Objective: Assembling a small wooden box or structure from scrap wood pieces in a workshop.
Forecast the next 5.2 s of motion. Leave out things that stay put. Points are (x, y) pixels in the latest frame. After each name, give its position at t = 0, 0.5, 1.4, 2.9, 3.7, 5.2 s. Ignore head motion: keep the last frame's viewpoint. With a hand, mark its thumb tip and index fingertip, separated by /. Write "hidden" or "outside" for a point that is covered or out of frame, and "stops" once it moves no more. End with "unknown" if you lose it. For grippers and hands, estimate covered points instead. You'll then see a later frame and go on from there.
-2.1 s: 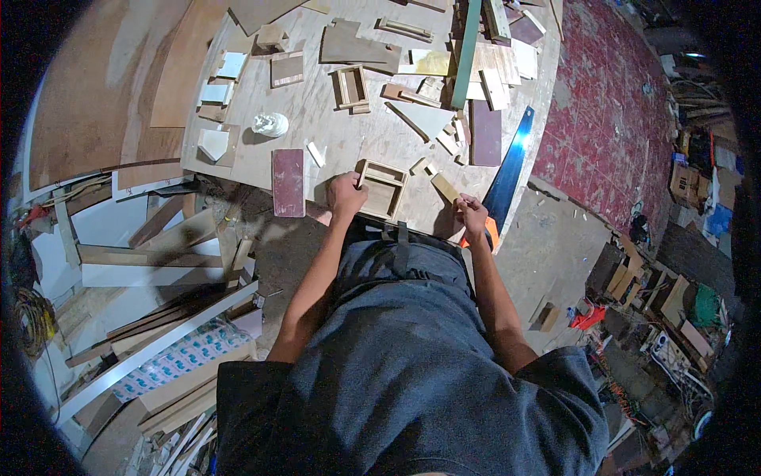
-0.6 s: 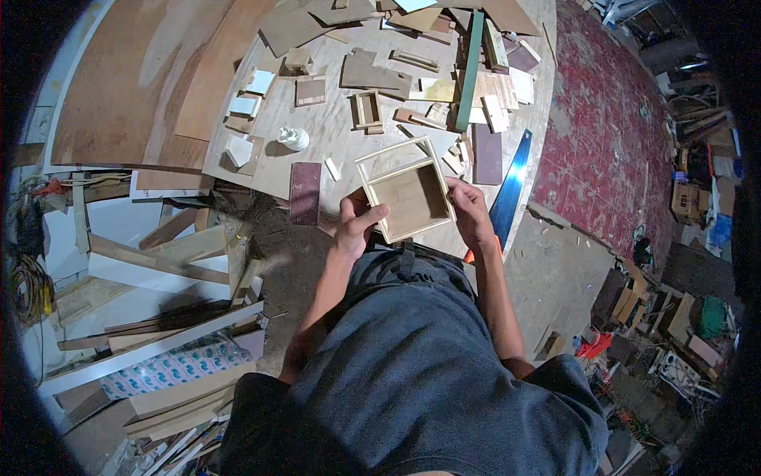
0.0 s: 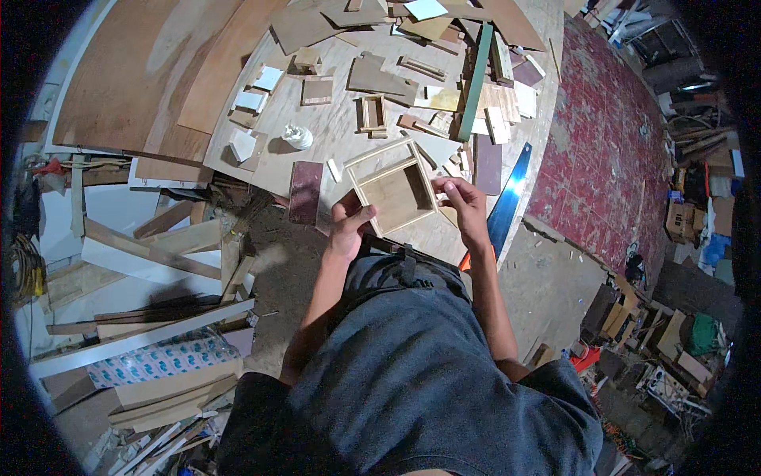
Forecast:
short thin tan wood strip: (448, 214) (448, 214) (448, 214) (448, 214) (449, 213) (388, 178)
left hand: (375, 207)/(374, 186) (360, 201)/(369, 194) (359, 192)/(372, 186) (376, 188)/(369, 180) (358, 180)/(354, 178) (376, 177)/(374, 177)
right hand: (448, 184)/(436, 181) (474, 178)/(464, 194) (452, 203)/(444, 214) (459, 223)/(456, 222) (459, 222)/(462, 228) (406, 188)/(404, 171)

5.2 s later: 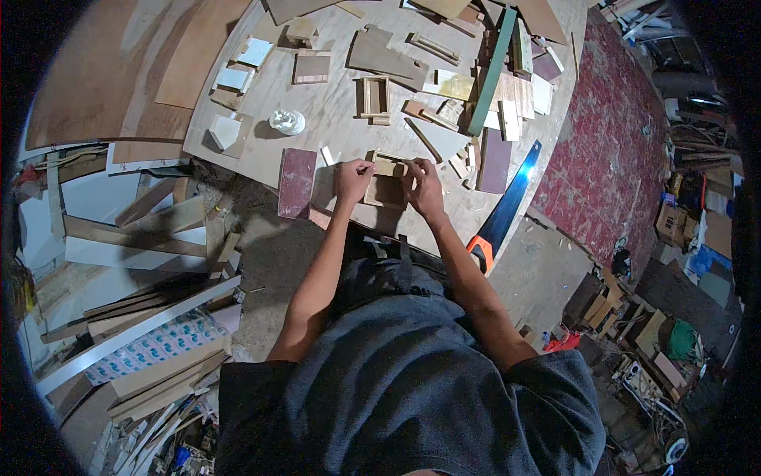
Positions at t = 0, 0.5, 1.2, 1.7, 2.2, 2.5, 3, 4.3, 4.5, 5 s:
short thin tan wood strip: (388, 169) (394, 167) (388, 179) (389, 179) (390, 181) (390, 180) (384, 180) (388, 183) (400, 187) (442, 209)
left hand: (374, 167)/(372, 166) (376, 164)/(374, 162) (370, 178)/(368, 175) (372, 175)/(368, 174) (376, 177)/(372, 175) (376, 178)/(372, 176) (367, 181)/(365, 178) (369, 177)/(366, 175) (382, 183)/(379, 181) (368, 186)/(361, 184)
right hand: (407, 182)/(406, 164) (414, 179)/(416, 168) (407, 193)/(410, 181) (406, 193)/(412, 181) (405, 195)/(412, 184) (404, 195)/(411, 183) (398, 195)/(405, 185) (400, 194)/(407, 181) (410, 201)/(415, 184) (449, 223)/(457, 212)

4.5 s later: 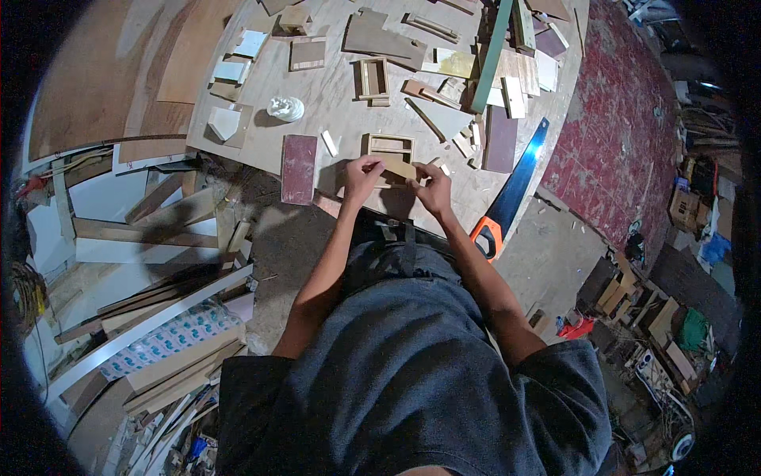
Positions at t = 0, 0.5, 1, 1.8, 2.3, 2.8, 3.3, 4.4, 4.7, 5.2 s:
small open wooden box frame: (388, 159) (384, 160) (398, 167) (421, 185) (416, 185) (346, 187) (354, 180) (391, 166) (396, 184) (399, 181)
short thin tan wood strip: (400, 168) (446, 188) hidden hidden hidden hidden hidden (454, 222) stops
square wooden door panel with knob: (547, 71) (547, 71) (547, 71) (547, 71) (547, 71) (547, 71) (551, 67) (485, 180) stops
left hand: (383, 164)/(380, 162) (369, 168)/(363, 167) (382, 172)/(384, 166) (414, 200)/(404, 175) (412, 212)/(402, 167) (322, 229)/(320, 193) (355, 244)/(337, 202) (428, 223)/(351, 153) (430, 240)/(353, 164) (425, 251)/(354, 159)
right hand: (412, 182)/(417, 164) (455, 203)/(462, 191) (428, 201)/(426, 162) (421, 232)/(425, 169) (430, 226)/(443, 158) (547, 74)/(559, 81) (546, 79)/(549, 82) (483, 191)/(500, 184) (465, 194)/(497, 179) (466, 191)/(493, 177)

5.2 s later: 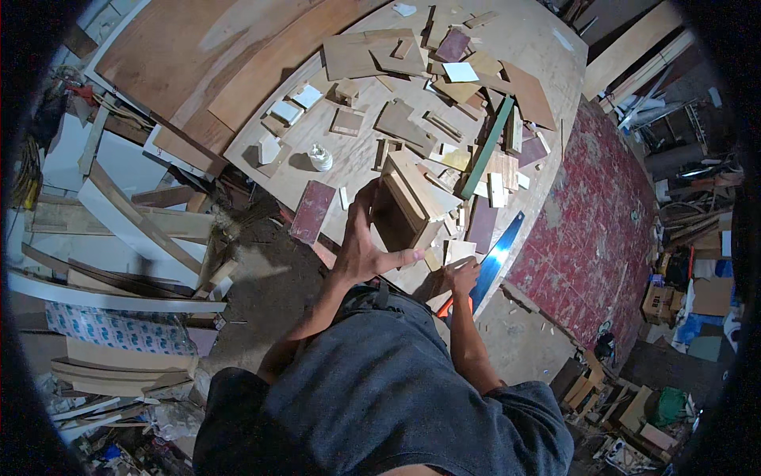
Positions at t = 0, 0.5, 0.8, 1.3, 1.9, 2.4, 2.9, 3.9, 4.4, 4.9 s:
small open wooden box frame: (408, 203) (412, 194) (401, 192) (397, 193) (384, 193) (395, 174) (416, 188) (438, 184) (452, 196) (453, 198)
square wooden door panel with knob: (460, 253) (469, 244) (458, 227) (453, 223) (476, 187) (450, 213) (487, 201) (482, 184) (472, 181) (467, 191)
left hand: (417, 255)/(382, 183) (423, 247)/(406, 175) (416, 245)/(391, 169) (403, 234)/(385, 168) (396, 225)/(376, 173) (402, 213)/(389, 176) (388, 191)/(397, 178) (416, 202)/(418, 193) stops
right hand: (447, 268)/(472, 259) (455, 257)/(468, 251) (477, 252)/(452, 229) (458, 245)/(447, 228) (480, 239)/(452, 204) (445, 259)/(442, 232) (473, 254)/(473, 233) (494, 222)/(490, 216) (481, 220)/(487, 223) (479, 219)/(487, 222)

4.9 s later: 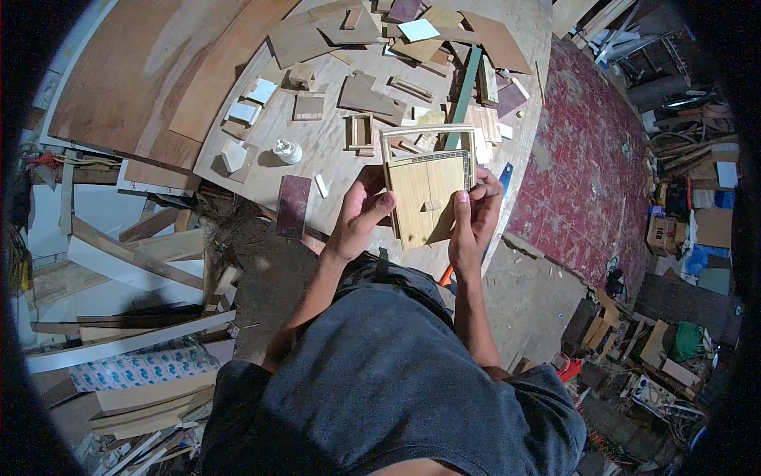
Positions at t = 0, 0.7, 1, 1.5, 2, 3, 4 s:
small open wooden box frame: (429, 175) (434, 180) (435, 181) (435, 177) (410, 167) (370, 180) (301, 217)
square wooden door panel with knob: (429, 199) (435, 205) (436, 206) (440, 201) (407, 203) (497, 200) (472, 215)
left hand: (392, 192)/(396, 171) (405, 207)/(395, 176) (408, 211)/(404, 179) (412, 215)/(406, 184) (365, 192)/(374, 164) (319, 188)/(326, 172) (267, 239)/(270, 222)
right hand: (461, 192)/(471, 193) (479, 201)/(485, 197) (480, 208)/(486, 197) (480, 206)/(485, 196) (416, 266)/(471, 204) (464, 220)/(509, 190) (414, 207)/(416, 203)

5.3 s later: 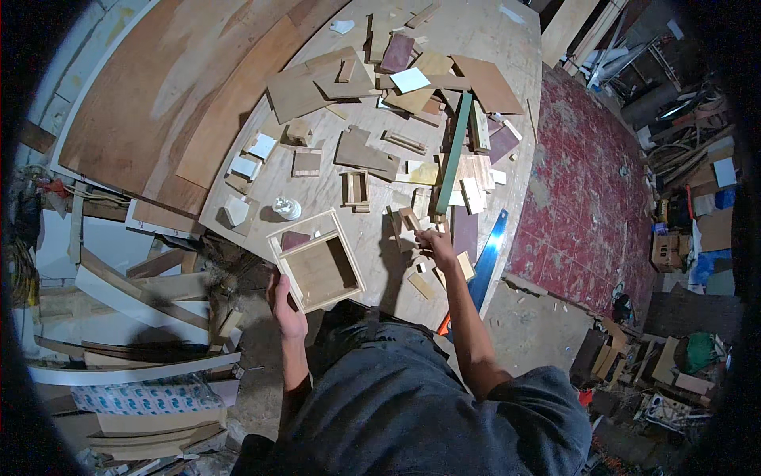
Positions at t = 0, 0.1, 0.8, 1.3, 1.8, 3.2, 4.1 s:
small open wooden box frame: (315, 262) (316, 257) (308, 258) (312, 265) (333, 254) (382, 259) (389, 262)
pale wooden slat: hidden hidden hidden hidden (413, 264) (400, 235) (409, 235)
left hand: (280, 276)/(289, 263) (279, 272)/(288, 258) (272, 278)/(278, 264) (276, 284)/(281, 269) (299, 268)/(304, 249) (345, 259)/(355, 244) (352, 263)/(363, 248)
right hand: (423, 234)/(418, 236) (426, 240)/(420, 242) (416, 240)/(415, 232) (431, 256)/(434, 249) (417, 262)/(433, 250) (440, 236)/(434, 240) (437, 252)/(450, 225)

